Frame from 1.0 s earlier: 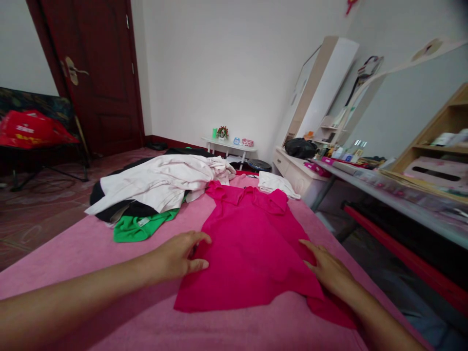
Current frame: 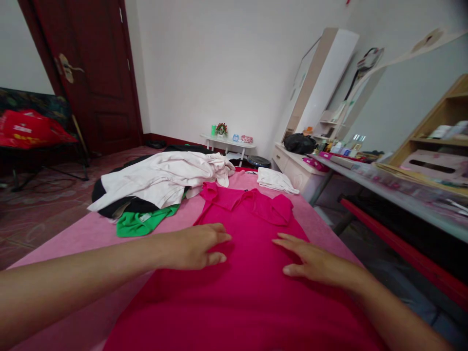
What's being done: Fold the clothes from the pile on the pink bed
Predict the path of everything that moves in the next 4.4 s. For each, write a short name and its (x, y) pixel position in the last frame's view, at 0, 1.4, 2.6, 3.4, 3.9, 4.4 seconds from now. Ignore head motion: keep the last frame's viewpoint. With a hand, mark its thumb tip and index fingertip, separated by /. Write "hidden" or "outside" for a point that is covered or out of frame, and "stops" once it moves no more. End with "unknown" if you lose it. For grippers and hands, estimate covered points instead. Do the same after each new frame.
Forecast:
magenta T-shirt: (250, 263) (251, 253) (254, 258) (255, 258) (255, 258) (247, 257)
right hand: (286, 268)/(276, 241) (277, 203)/(284, 200) unknown

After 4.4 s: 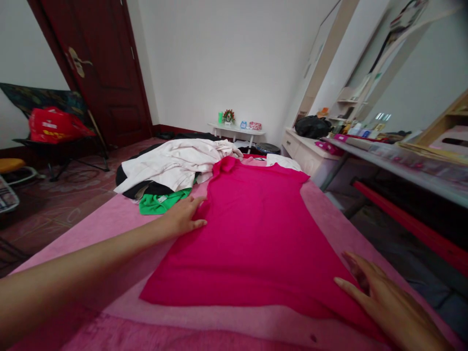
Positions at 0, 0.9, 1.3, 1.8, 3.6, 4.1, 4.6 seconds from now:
magenta T-shirt: (256, 234) (255, 222) (254, 204) (253, 204) (246, 212) (260, 215) (264, 215)
left hand: (206, 222)/(208, 201) (236, 193)/(239, 196) (234, 190)/(238, 191) (240, 191)/(241, 184) unknown

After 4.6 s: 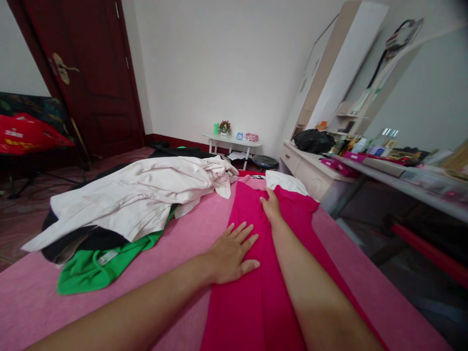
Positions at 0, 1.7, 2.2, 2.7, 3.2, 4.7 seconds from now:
magenta T-shirt: (267, 268) (299, 350) (282, 287) (276, 264) (283, 266) (265, 282)
left hand: (263, 264)/(263, 236) outside unknown

